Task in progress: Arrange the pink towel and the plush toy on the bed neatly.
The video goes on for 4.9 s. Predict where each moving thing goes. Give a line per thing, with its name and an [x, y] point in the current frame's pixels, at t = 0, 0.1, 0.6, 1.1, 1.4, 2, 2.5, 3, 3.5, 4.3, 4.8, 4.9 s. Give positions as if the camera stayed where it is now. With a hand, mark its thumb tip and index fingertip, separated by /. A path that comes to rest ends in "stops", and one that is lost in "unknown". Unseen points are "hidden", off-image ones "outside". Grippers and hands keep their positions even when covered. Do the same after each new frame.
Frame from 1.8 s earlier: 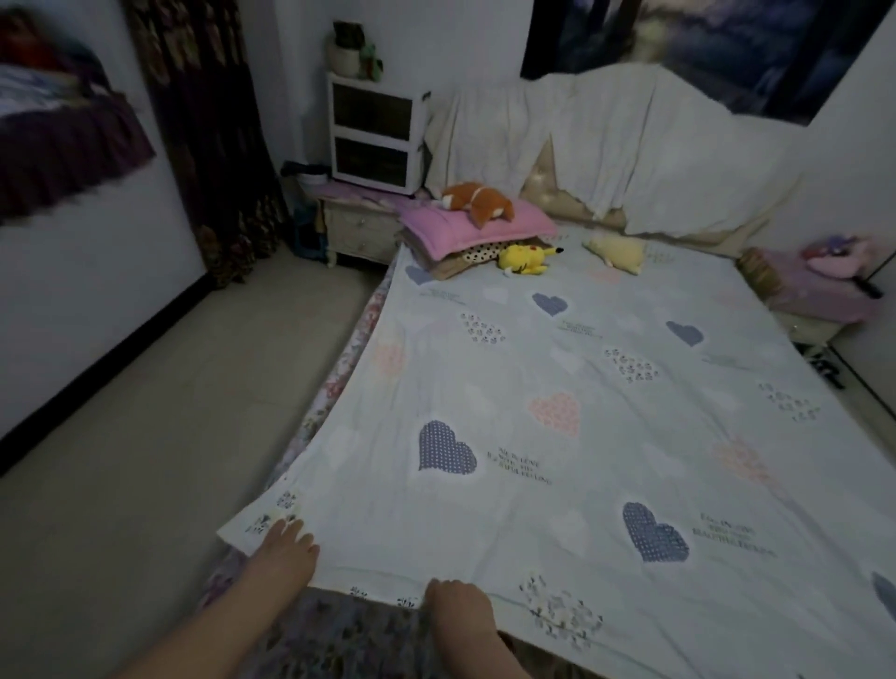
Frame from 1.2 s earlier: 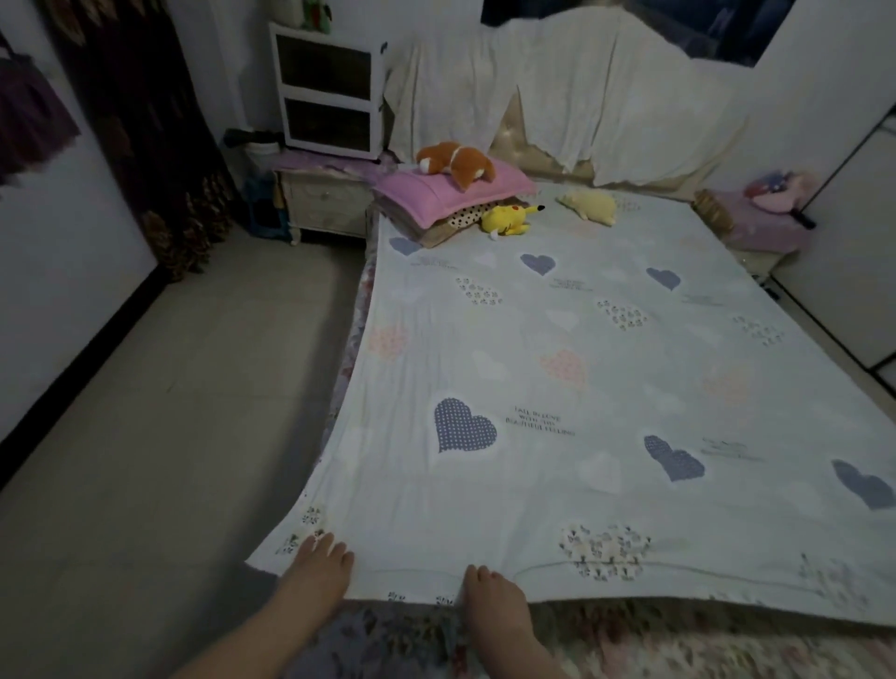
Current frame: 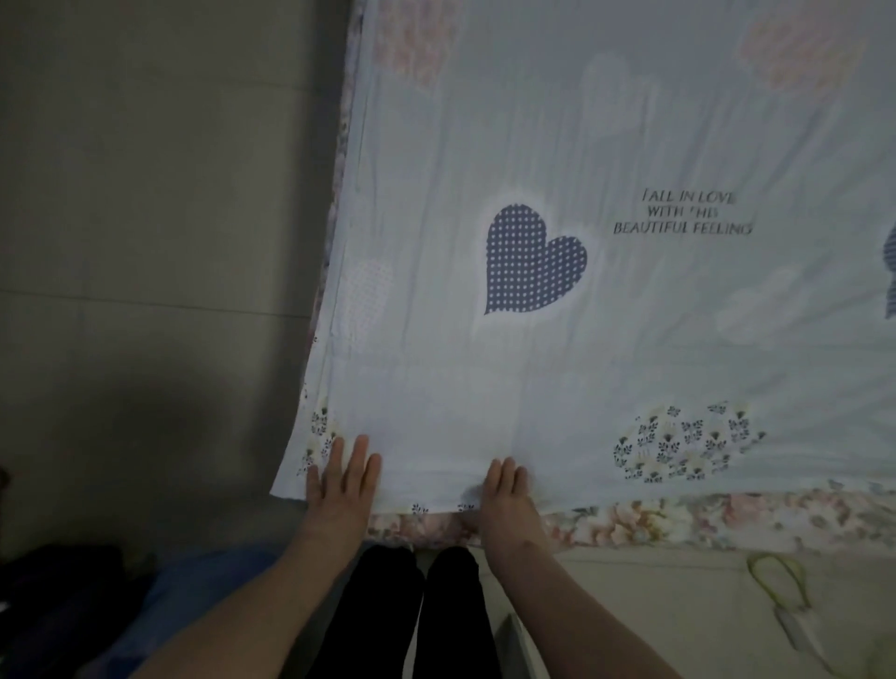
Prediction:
light blue heart-patterned bed sheet: [616, 238] [610, 258] [761, 105] [761, 105] [761, 105] [761, 105] [761, 105] [761, 105] [754, 292] [769, 360] [807, 341] [850, 331]
left hand: [342, 518]/[373, 451] [346, 512]/[378, 450] [349, 510]/[386, 455] [359, 525]/[392, 459] [481, 563]/[496, 476] outside outside [868, 590]/[873, 518] [723, 487]/[753, 437] [706, 579]/[710, 536] [740, 560]/[757, 509] [773, 562]/[789, 510]
right hand: [480, 532]/[507, 475] [477, 575]/[502, 495] [479, 523]/[505, 465] [535, 553]/[541, 468] [662, 620]/[671, 516] outside outside outside [837, 488]/[809, 443] [810, 570]/[778, 554] [846, 577]/[807, 533] [872, 579]/[832, 538]

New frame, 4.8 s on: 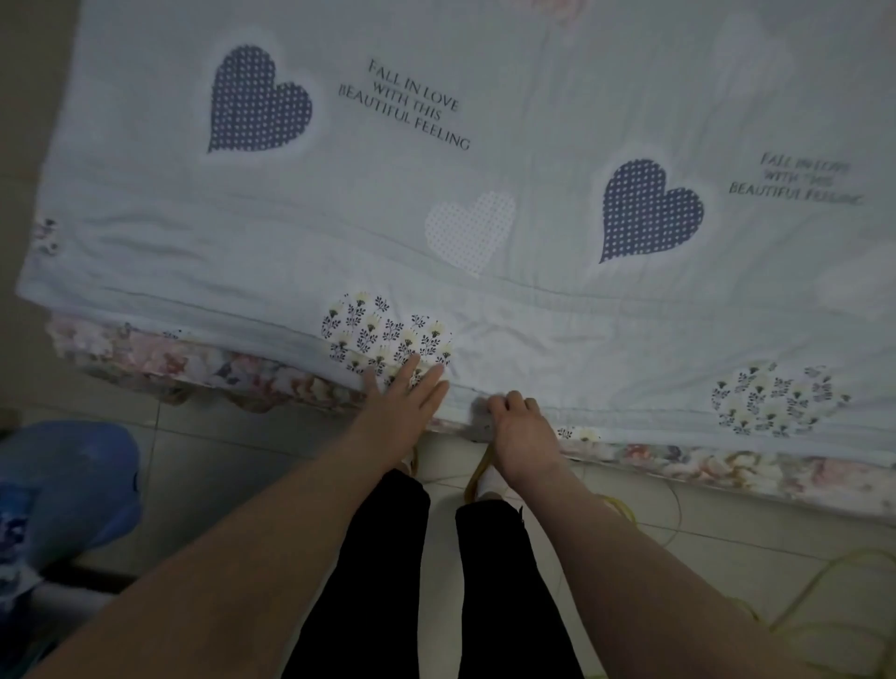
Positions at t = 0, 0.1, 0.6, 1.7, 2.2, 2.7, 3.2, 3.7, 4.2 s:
light blue heart-patterned bed sheet: [490, 196] [507, 177] [507, 177] [328, 181] [319, 212] [388, 152] [577, 26] stops
left hand: [412, 415]/[443, 372] [416, 408]/[448, 364] [211, 374]/[225, 314] [40, 345]/[58, 334] [72, 345]/[74, 356] [142, 347]/[138, 322] [303, 370]/[285, 295] [623, 515]/[636, 414] [872, 673]/outside
right hand: [506, 441]/[491, 403] [508, 435]/[492, 399] [350, 401]/[323, 359] [226, 384]/[220, 374] [209, 375]/[225, 375] [251, 384]/[235, 344] [396, 401]/[377, 328] [693, 538]/[717, 446] outside

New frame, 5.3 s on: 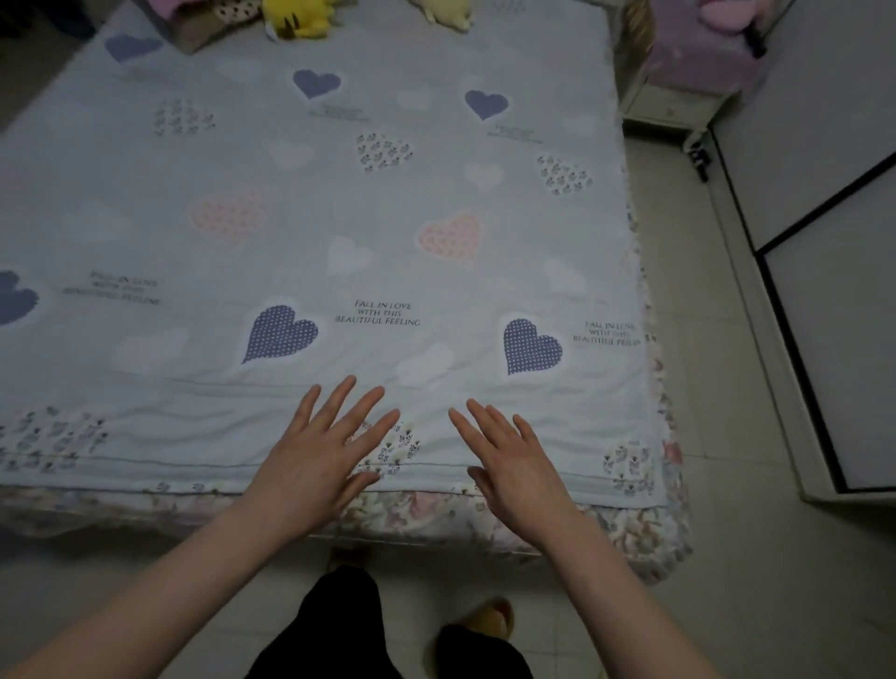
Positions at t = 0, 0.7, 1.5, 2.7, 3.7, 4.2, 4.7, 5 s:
light blue heart-patterned bed sheet: [322, 245] [322, 245] [410, 388] [488, 378] [551, 406] [541, 386] [348, 245] [348, 245]
left hand: [374, 470]/[387, 412] [397, 531]/[416, 486] [400, 551]/[422, 515] [557, 516]/[557, 485] [594, 555]/[613, 543] [556, 551]/[595, 534] [584, 541]/[602, 495] [623, 554]/[633, 494]
right hand: [471, 459]/[456, 403] [498, 516]/[475, 475] [495, 557]/[446, 525] [589, 523]/[572, 479] [679, 569]/[667, 540] [668, 557]/[657, 541] [663, 535]/[646, 490] [714, 548]/[694, 487]

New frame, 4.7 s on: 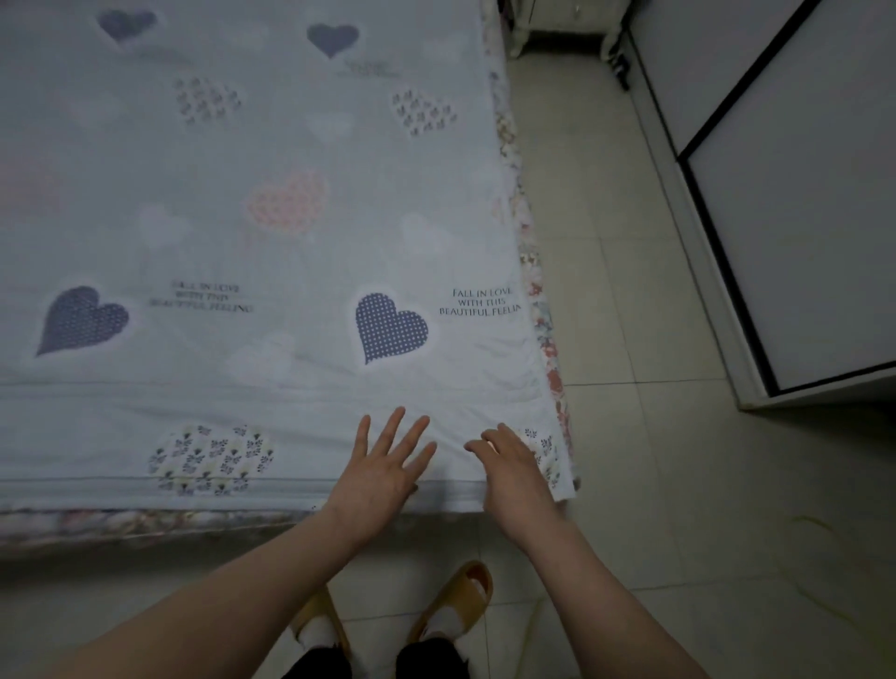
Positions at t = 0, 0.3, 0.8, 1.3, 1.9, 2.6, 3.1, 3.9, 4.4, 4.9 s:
light blue heart-patterned bed sheet: [259, 245] [259, 245] [259, 245] [259, 245] [259, 245] [259, 245] [259, 245] [310, 234] [310, 213] [327, 207]
left hand: [399, 503]/[421, 447] [398, 517]/[409, 441] [419, 483]/[406, 400] [478, 400]/[449, 308] [557, 327]/[503, 266] [629, 273]/[579, 233] [617, 270]/[568, 248] [531, 316]/[522, 320] [516, 264]/[501, 267] [502, 203]/[497, 207]
right hand: [485, 484]/[466, 433] [501, 495]/[471, 423] [551, 437]/[480, 376] [581, 401]/[510, 338] [597, 217]/[521, 184] [660, 117]/[610, 100] [623, 158]/[580, 172] [523, 262]/[518, 267] [517, 203]/[508, 210] [507, 182]/[499, 185]

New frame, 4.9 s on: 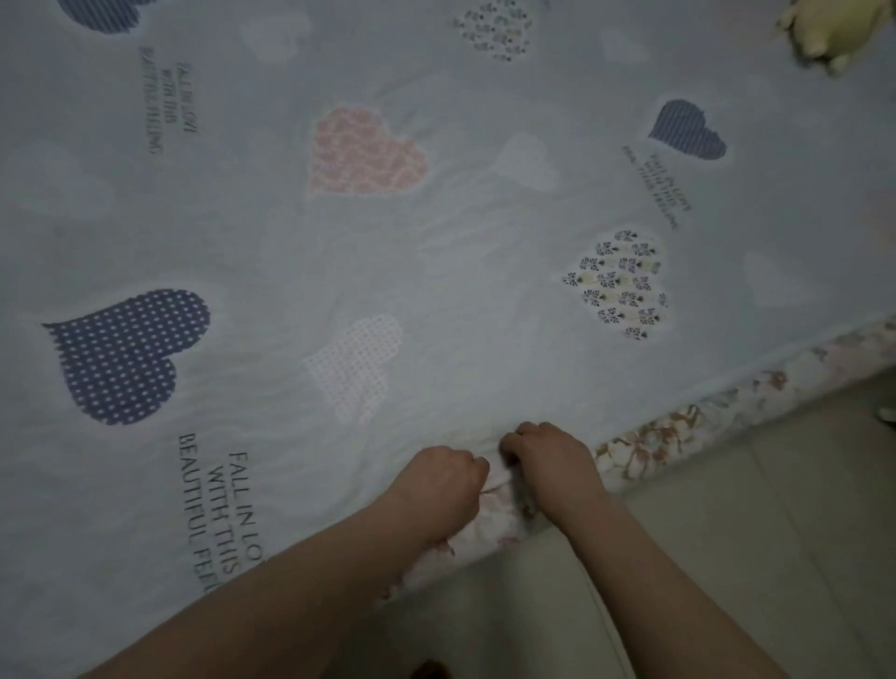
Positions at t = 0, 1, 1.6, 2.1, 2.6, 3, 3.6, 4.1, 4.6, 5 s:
light blue heart-patterned bed sheet: [378, 210] [385, 103] stops
left hand: [470, 483]/[466, 475] [421, 609]/[437, 562] unknown
right hand: [527, 480]/[515, 464] [599, 566]/[564, 468] unknown

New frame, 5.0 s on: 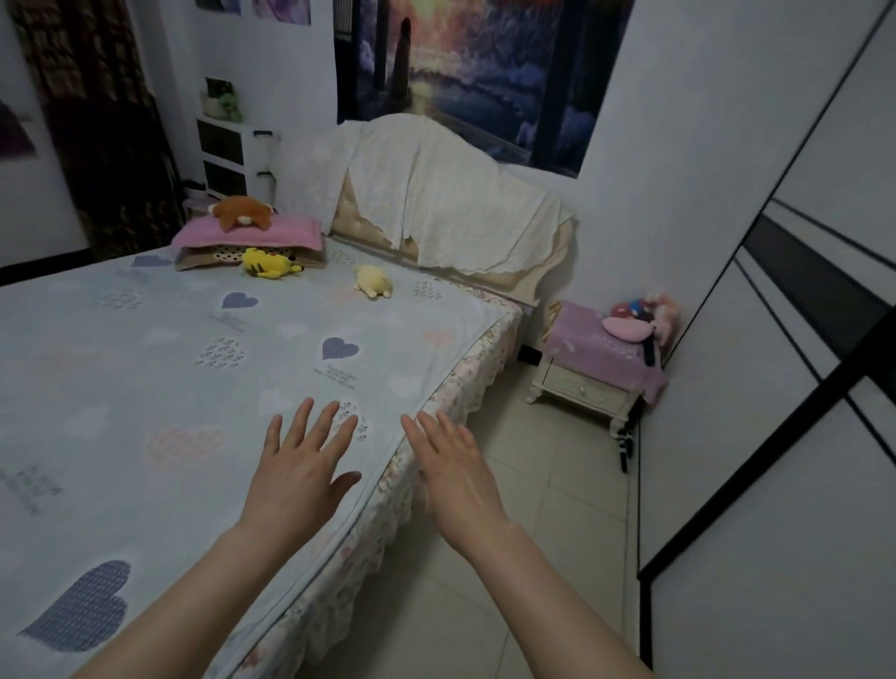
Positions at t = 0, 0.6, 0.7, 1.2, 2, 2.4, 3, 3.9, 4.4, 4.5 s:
light blue heart-patterned bed sheet: [196, 399] [196, 399] [196, 399] [196, 399] [196, 399] [196, 399] [379, 349] [405, 327] [416, 319] [417, 314]
left hand: [352, 484]/[345, 425] [421, 347]/[425, 310] [436, 329]/[437, 295] [457, 295]/[459, 267] [478, 271]/[476, 250] [450, 290]/[444, 273] [440, 388]/[431, 381] [467, 353]/[461, 351] [481, 348]/[477, 352] [479, 345]/[475, 346]
right hand: [434, 461]/[411, 400] [467, 331]/[461, 299] [484, 315]/[477, 290] [506, 283]/[495, 266] [500, 255]/[488, 244] [469, 271]/[457, 262] [463, 363]/[452, 362] [478, 342]/[469, 342] [489, 347]/[484, 346] [489, 339]/[483, 341]

